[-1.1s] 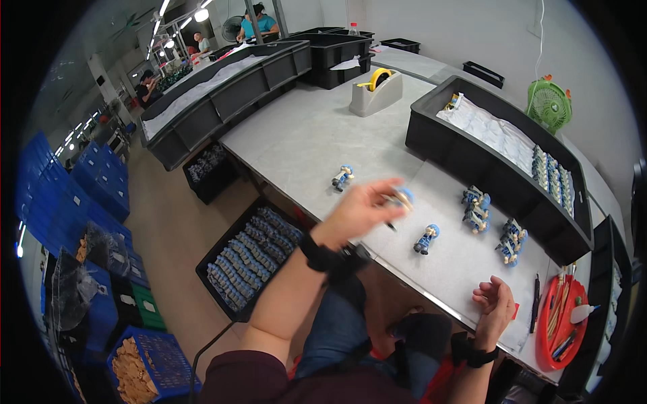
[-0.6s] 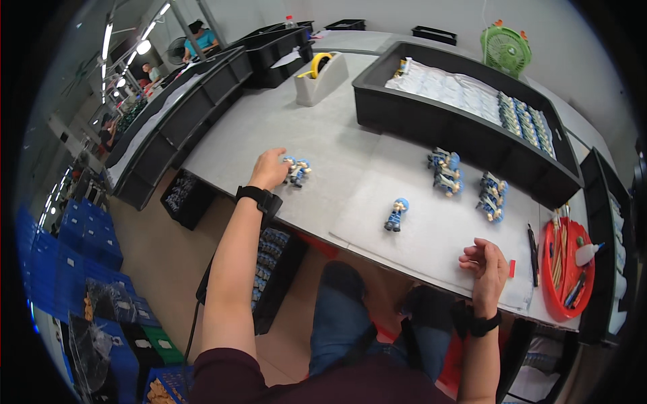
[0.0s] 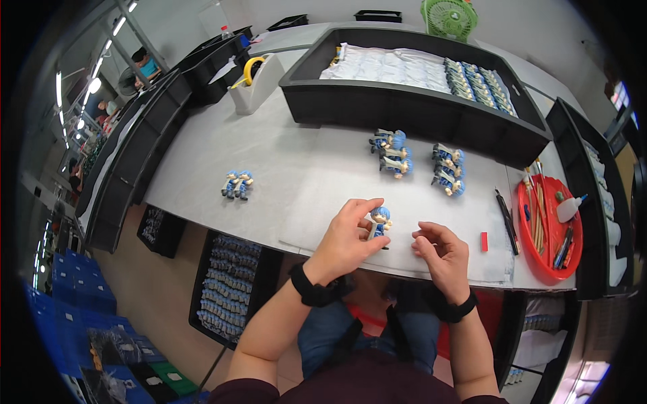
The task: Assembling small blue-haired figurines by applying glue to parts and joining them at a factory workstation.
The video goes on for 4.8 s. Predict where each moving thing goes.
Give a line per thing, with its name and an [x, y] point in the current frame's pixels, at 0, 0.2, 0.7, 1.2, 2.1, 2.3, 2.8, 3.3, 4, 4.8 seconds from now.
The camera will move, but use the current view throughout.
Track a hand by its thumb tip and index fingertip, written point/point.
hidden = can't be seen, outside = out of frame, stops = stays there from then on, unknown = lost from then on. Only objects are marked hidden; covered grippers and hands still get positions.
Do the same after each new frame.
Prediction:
blue-haired figurine: [379, 226] [408, 232] [408, 231] [409, 231] [412, 233] [414, 235] [413, 233] [319, 199] [250, 190] [250, 190]
left hand: [385, 241]/[383, 203] [411, 248]/[399, 206] [417, 248]/[400, 213] [415, 240]/[398, 210] [417, 247]/[403, 215] [419, 252]/[407, 220] [419, 248]/[408, 217] [324, 208]/[319, 179] [379, 236]/[380, 212] [380, 222]/[376, 204]
right hand: [422, 239]/[422, 226] [419, 239]/[417, 225] [424, 237]/[419, 226] [426, 235]/[420, 227] [428, 235]/[426, 224] [429, 235]/[428, 223] [430, 231]/[428, 221] [436, 230]/[433, 219] [428, 327]/[432, 271] outside

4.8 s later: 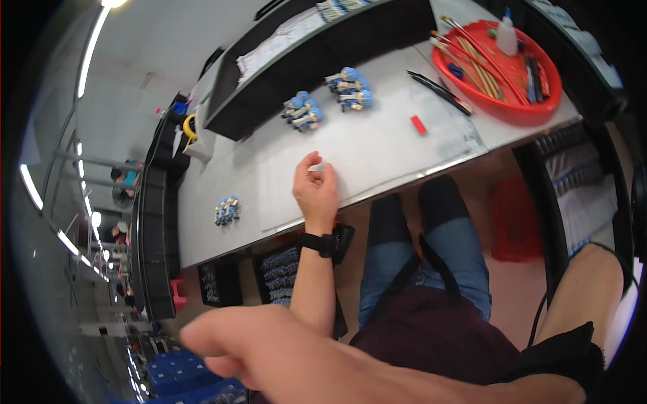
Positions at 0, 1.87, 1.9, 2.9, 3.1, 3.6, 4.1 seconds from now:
blue-haired figurine: [299, 108] [349, 144] [349, 145] [247, 189] [245, 194] [245, 200] [245, 200]
blue-haired figurine: [307, 119] [307, 119] [307, 119] [307, 119] [307, 119] [316, 113] [345, 148]
left hand: [329, 167]/[319, 155] [352, 154]/[345, 131] [353, 155]/[346, 132] [258, 189]/[245, 181] [253, 196]/[243, 186] [318, 127]/[325, 109] [353, 159]/[340, 137]
right hand: [477, 400]/[486, 391] [360, 163]/[358, 141] [361, 163]/[359, 142] [362, 163]/[360, 153] [362, 164]/[358, 155] [361, 167]/[359, 158] [360, 163]/[359, 146]

